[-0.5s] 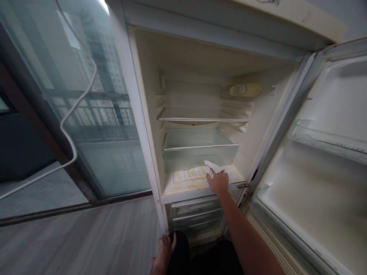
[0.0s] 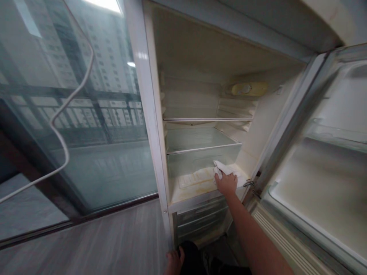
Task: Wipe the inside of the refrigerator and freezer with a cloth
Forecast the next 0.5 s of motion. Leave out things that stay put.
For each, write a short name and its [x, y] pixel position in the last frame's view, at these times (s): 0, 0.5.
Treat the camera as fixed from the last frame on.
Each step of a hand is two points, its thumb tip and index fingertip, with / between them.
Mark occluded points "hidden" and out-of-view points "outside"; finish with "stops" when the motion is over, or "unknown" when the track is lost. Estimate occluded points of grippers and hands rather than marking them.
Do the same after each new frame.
left hand: [175, 257]/[179, 248] [177, 264]/[177, 259]

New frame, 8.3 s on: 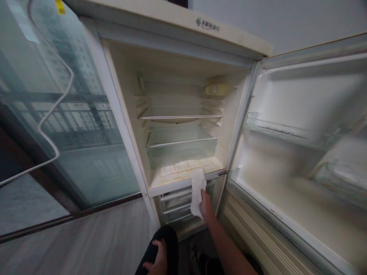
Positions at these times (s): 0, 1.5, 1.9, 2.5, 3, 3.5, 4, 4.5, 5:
white cleaning cloth: hidden [205, 245] [215, 232] [325, 132] [264, 144] [267, 143] [274, 146] [281, 130] [269, 128]
left hand: [184, 259]/[178, 255] [199, 253]/[205, 237] [206, 259]/[215, 239] [255, 214]/[254, 197] [249, 209]/[248, 199] stops

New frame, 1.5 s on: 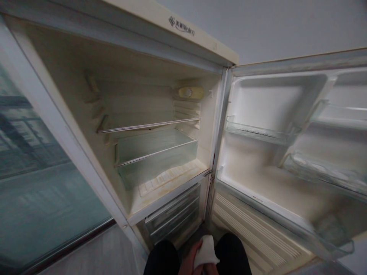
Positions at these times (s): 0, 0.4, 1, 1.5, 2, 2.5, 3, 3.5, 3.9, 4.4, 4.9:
white cleaning cloth: [206, 251] [214, 236] [290, 133] [244, 144] [246, 143] [252, 145] [256, 131] [247, 130] [242, 128] [256, 143] [269, 140]
left hand: [203, 263]/[203, 243] [211, 268]/[214, 242] [244, 206]/[240, 190] [238, 202]/[236, 194] stops

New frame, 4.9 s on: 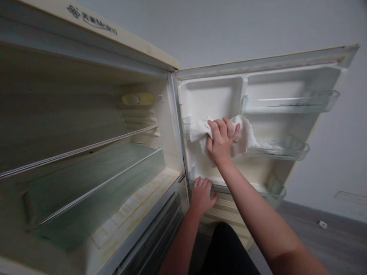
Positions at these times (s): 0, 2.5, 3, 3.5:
white cleaning cloth: [222, 133] [221, 90] [190, 127] [226, 73]
right hand: [210, 136]/[207, 123] [201, 108]/[212, 80] [179, 122]/[187, 118] [197, 75]/[196, 68]

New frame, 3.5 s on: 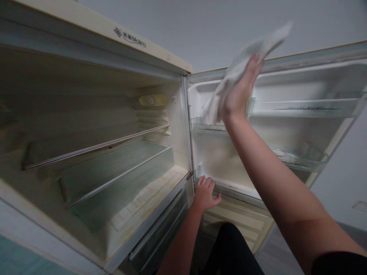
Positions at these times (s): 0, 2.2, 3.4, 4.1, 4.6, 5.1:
white cleaning cloth: [238, 75] [190, 93] hidden [216, 127] [267, 154] [279, 223]
left hand: [219, 194]/[216, 188] [219, 194]/[217, 188] [219, 194]/[217, 188] [219, 194]/[216, 188] [219, 193]/[217, 187] [261, 216]/[265, 196]
right hand: [208, 77]/[208, 70] [192, 97]/[192, 90] unknown

